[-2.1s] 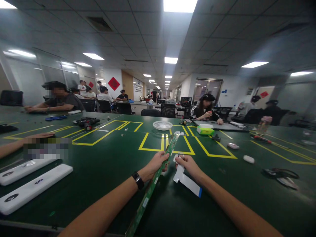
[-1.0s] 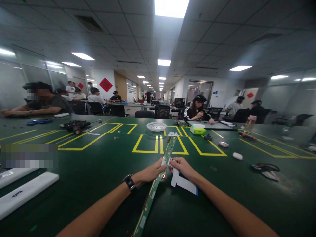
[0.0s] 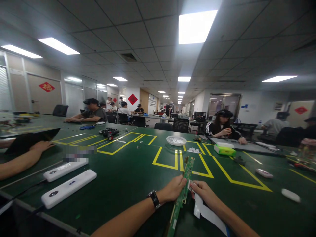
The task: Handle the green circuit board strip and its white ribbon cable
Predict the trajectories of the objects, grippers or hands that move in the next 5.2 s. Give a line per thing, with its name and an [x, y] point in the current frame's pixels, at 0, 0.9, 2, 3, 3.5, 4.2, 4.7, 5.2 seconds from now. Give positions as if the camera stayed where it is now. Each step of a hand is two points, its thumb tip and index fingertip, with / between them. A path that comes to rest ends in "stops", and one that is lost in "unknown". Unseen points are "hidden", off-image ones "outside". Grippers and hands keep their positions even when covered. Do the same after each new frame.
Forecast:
green circuit board strip: [181, 196] [186, 184] [174, 192] [171, 198] [171, 200] [171, 198] [170, 203] [163, 200]
white ribbon cable: [207, 213] [212, 201] [198, 197] [193, 199] [194, 200] [193, 200] [193, 199] [191, 197]
left hand: [188, 178]/[189, 185] [173, 166]/[173, 168] [173, 168]/[175, 170] [176, 175]/[177, 172] [175, 174]/[177, 173] [177, 176]/[178, 175] [182, 187]/[181, 177] [179, 176]/[178, 168]
right hand: [190, 183]/[192, 194] [203, 183]/[202, 184] [197, 186]/[190, 185] [192, 188]/[184, 186] [192, 190]/[184, 187] [192, 191]/[184, 188] [192, 189]/[185, 185] [189, 189]/[189, 184]

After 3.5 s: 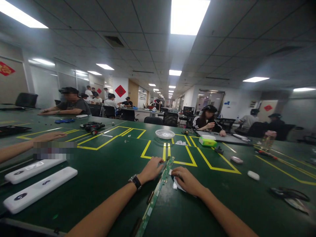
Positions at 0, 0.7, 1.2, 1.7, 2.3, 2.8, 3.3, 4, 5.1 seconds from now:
green circuit board strip: [159, 188] [158, 187] [157, 192] [151, 189] [152, 189] [153, 192] [154, 194] stops
white ribbon cable: [179, 186] [178, 187] [178, 186] [177, 184] [183, 193] [180, 198] [180, 201] [185, 199] [184, 201]
left hand: [163, 165]/[164, 164] [165, 167]/[165, 166] [169, 177]/[168, 167] [166, 167]/[165, 159] [169, 161]/[168, 161] [171, 162]/[170, 163] stops
right hand: [177, 178]/[170, 176] [177, 178]/[171, 176] [178, 177]/[172, 174] [175, 177]/[175, 173] [175, 181]/[176, 177] [173, 171]/[176, 179] stops

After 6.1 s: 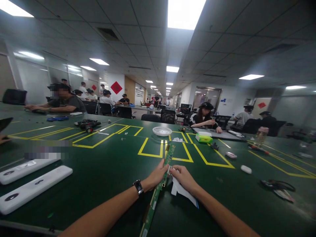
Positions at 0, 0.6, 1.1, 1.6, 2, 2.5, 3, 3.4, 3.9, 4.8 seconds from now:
green circuit board strip: [159, 189] [165, 182] [166, 172] [166, 174] [163, 181] [159, 182] [157, 184] [162, 181] [157, 185] [158, 178]
white ribbon cable: [183, 191] [186, 182] [189, 180] [188, 180] [183, 184] [179, 188] [179, 189] [181, 185] [182, 188] [180, 191]
left hand: [170, 164]/[171, 162] [160, 156]/[158, 151] [160, 156]/[161, 152] [160, 157]/[162, 156] [161, 159]/[163, 159] [162, 160]/[163, 161] [161, 161]/[162, 160] [163, 164]/[164, 161] [164, 174]/[166, 165] [168, 161]/[168, 163]
right hand: [170, 168]/[170, 175] [180, 165]/[182, 169] [184, 166]/[183, 167] [183, 166]/[181, 167] [177, 170]/[174, 171] [172, 175]/[169, 175] [171, 174]/[167, 176] [176, 170]/[172, 171] [173, 175]/[171, 171] [170, 170]/[173, 175]

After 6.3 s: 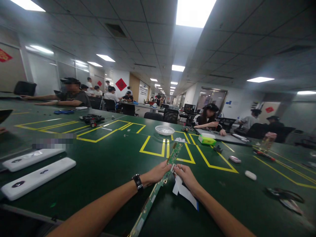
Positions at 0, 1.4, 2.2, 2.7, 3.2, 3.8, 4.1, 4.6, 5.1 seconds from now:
green circuit board strip: [159, 185] [166, 177] [165, 172] [168, 171] [161, 180] [161, 180] [159, 182] [153, 182] [151, 185]
white ribbon cable: [184, 191] [189, 184] [187, 184] [190, 181] [184, 186] [186, 185] [179, 192] [180, 189] [183, 187]
left hand: [174, 164]/[177, 168] [160, 153]/[162, 154] [160, 157]/[162, 156] [160, 157]/[163, 158] [161, 158]/[163, 160] [162, 160]/[164, 161] [163, 161]/[165, 162] [164, 162]/[166, 162] [170, 177]/[170, 165]
right hand: [175, 167]/[176, 175] [183, 170]/[182, 172] [182, 169]/[181, 171] [185, 167]/[183, 169] [178, 172]/[175, 173] [179, 171]/[176, 173] [174, 176]/[170, 177] [175, 175]/[171, 176] [177, 173]/[173, 172]

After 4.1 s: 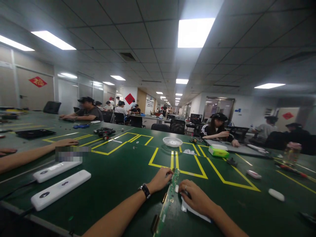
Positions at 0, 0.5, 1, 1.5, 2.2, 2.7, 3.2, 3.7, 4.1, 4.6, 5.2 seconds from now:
green circuit board strip: [169, 197] [163, 198] [160, 202] [161, 201] [163, 204] [166, 203] [165, 205] [170, 205] [169, 204] [172, 203] [174, 194]
white ribbon cable: [192, 210] [193, 207] [195, 204] [195, 207] [194, 210] [193, 213] [196, 213] [199, 213] [198, 213] [198, 206] [200, 203]
left hand: [172, 174]/[174, 175] [173, 175]/[175, 176] [180, 193]/[179, 179] [176, 186]/[179, 174] [179, 171]/[180, 174] [180, 172]/[181, 177] [181, 174]/[183, 176] [183, 177]/[186, 179] [180, 172]/[184, 181] [172, 169]/[173, 170] [175, 176]/[176, 174]
right hand: [185, 192]/[180, 192] [185, 191]/[181, 191] [188, 188]/[183, 186] [186, 190]/[186, 187] [183, 183]/[185, 191] [183, 183]/[184, 192] [183, 183]/[185, 191] [184, 184]/[184, 192] [184, 182]/[184, 189] [188, 182]/[189, 185] [190, 184]/[190, 186]

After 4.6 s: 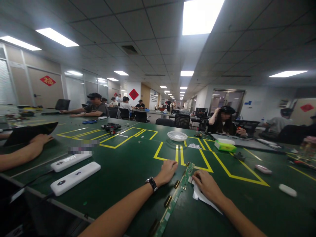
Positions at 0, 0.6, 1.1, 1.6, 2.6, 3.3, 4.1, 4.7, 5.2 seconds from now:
green circuit board strip: [177, 195] [179, 186] [178, 191] [179, 190] [175, 188] [173, 194] [172, 191] [170, 195] [170, 195]
white ribbon cable: [203, 199] [205, 196] [202, 200] [203, 198] [201, 200] [203, 200] [203, 205] [198, 206] [199, 204]
left hand: [177, 163]/[179, 164] [181, 170]/[181, 168] [179, 168]/[181, 167] [179, 167]/[181, 167] [180, 170]/[182, 168] [187, 187]/[186, 176] [184, 170]/[188, 169] [186, 167]/[187, 169] [186, 167]/[187, 170]
right hand: [193, 176]/[195, 179] [195, 178]/[195, 180] [193, 181]/[191, 183] [195, 180]/[192, 181] [193, 183]/[189, 183] [193, 183]/[190, 177] [189, 177]/[190, 184] stops

